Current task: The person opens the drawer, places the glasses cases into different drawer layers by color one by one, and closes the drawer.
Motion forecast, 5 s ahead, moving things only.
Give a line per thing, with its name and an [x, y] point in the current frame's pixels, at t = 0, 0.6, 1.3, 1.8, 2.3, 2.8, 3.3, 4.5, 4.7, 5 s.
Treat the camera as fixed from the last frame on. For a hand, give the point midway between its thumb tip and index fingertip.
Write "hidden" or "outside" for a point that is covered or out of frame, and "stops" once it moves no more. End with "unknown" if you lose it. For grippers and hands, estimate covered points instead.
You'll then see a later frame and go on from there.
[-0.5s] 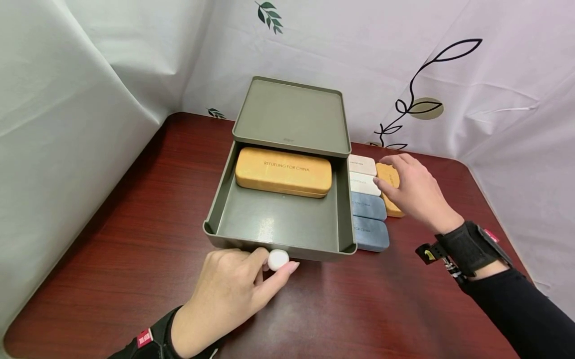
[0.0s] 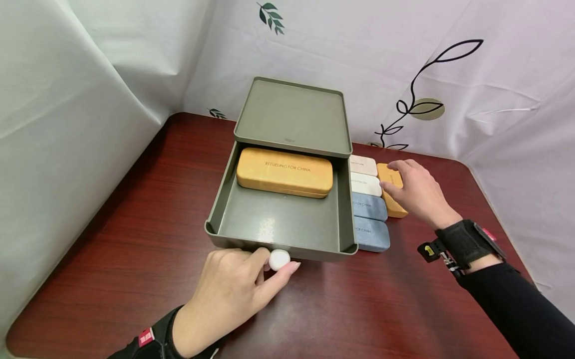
right hand: [385, 175] [387, 181] [392, 186] stops

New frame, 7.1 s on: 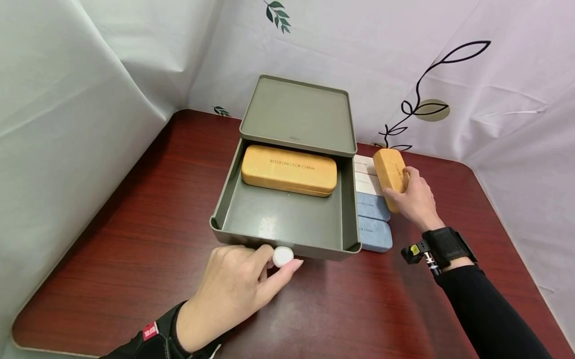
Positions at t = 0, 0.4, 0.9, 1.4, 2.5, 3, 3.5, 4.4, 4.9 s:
yellow glasses case: [393, 179] [391, 176] [389, 168] [390, 165] [396, 151] [403, 144] [408, 136] [381, 138] [365, 140]
right hand: [397, 177] [396, 174] [391, 168] [390, 166] [399, 161] [405, 158] [408, 153] [382, 158] [368, 160]

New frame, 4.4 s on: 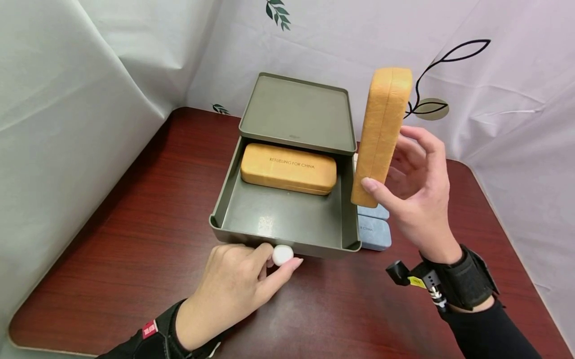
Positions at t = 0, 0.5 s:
yellow glasses case: [382, 137] [366, 139]
right hand: [383, 156] [369, 159]

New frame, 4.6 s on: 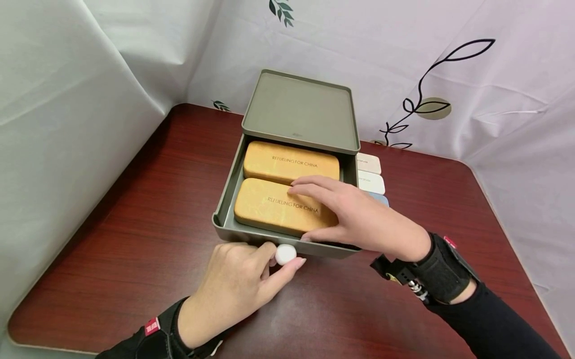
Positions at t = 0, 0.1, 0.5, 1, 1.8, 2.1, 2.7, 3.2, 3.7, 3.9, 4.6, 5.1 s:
right hand: [293, 217] [295, 214] [326, 183] [376, 148] [359, 194] [350, 213] [345, 226] [345, 227] [344, 227] [344, 229] [341, 238] [338, 236]

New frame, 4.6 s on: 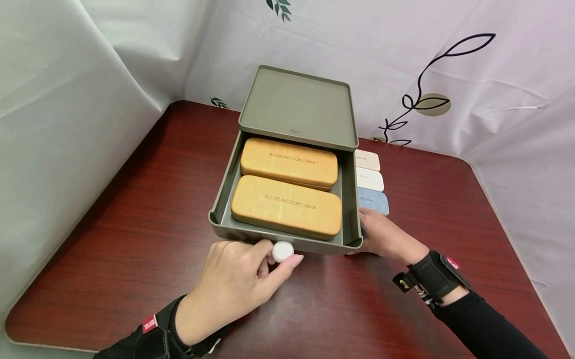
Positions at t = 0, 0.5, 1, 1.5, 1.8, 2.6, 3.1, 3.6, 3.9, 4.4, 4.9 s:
olive drawer with white knob: [287, 202] [287, 202] [288, 203] [287, 202] [288, 202] [291, 196] [292, 188] [294, 179] [294, 175] [296, 168] [296, 163]
left hand: [276, 272] [276, 272] [275, 271] [275, 270] [276, 270] [282, 260] [284, 245] [285, 229] [286, 220] [287, 206] [288, 192]

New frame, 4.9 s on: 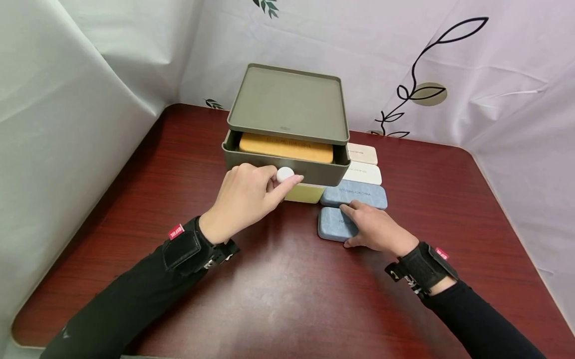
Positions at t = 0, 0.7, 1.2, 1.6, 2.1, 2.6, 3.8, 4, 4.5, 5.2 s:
left hand: [279, 189] [281, 178] [281, 172] [281, 167] [283, 167] [277, 180] [275, 184] [275, 184] [274, 185] [273, 194]

